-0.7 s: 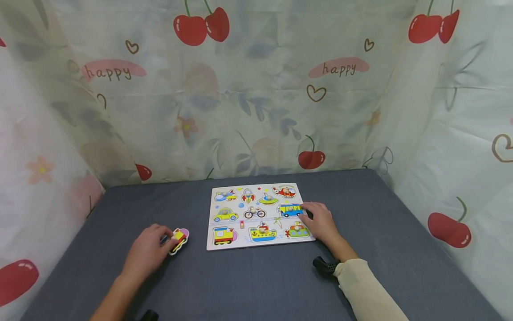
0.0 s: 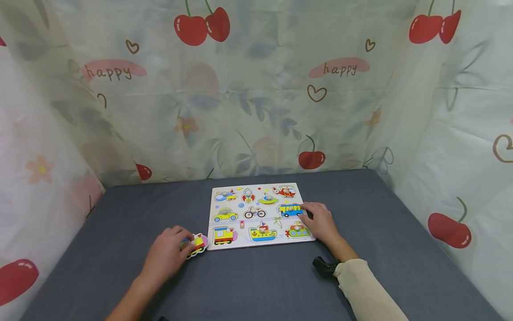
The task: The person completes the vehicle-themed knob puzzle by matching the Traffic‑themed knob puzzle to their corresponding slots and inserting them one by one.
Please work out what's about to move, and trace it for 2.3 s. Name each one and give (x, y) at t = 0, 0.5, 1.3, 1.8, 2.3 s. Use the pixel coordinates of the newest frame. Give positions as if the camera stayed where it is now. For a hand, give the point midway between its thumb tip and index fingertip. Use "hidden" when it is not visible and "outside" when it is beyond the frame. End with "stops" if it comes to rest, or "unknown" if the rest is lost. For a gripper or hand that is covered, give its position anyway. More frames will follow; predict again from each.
yellow and red train puzzle piece: (197, 244) (212, 244) (225, 237) stops
left hand: (198, 240) (210, 239) (222, 232) (225, 230) (226, 230)

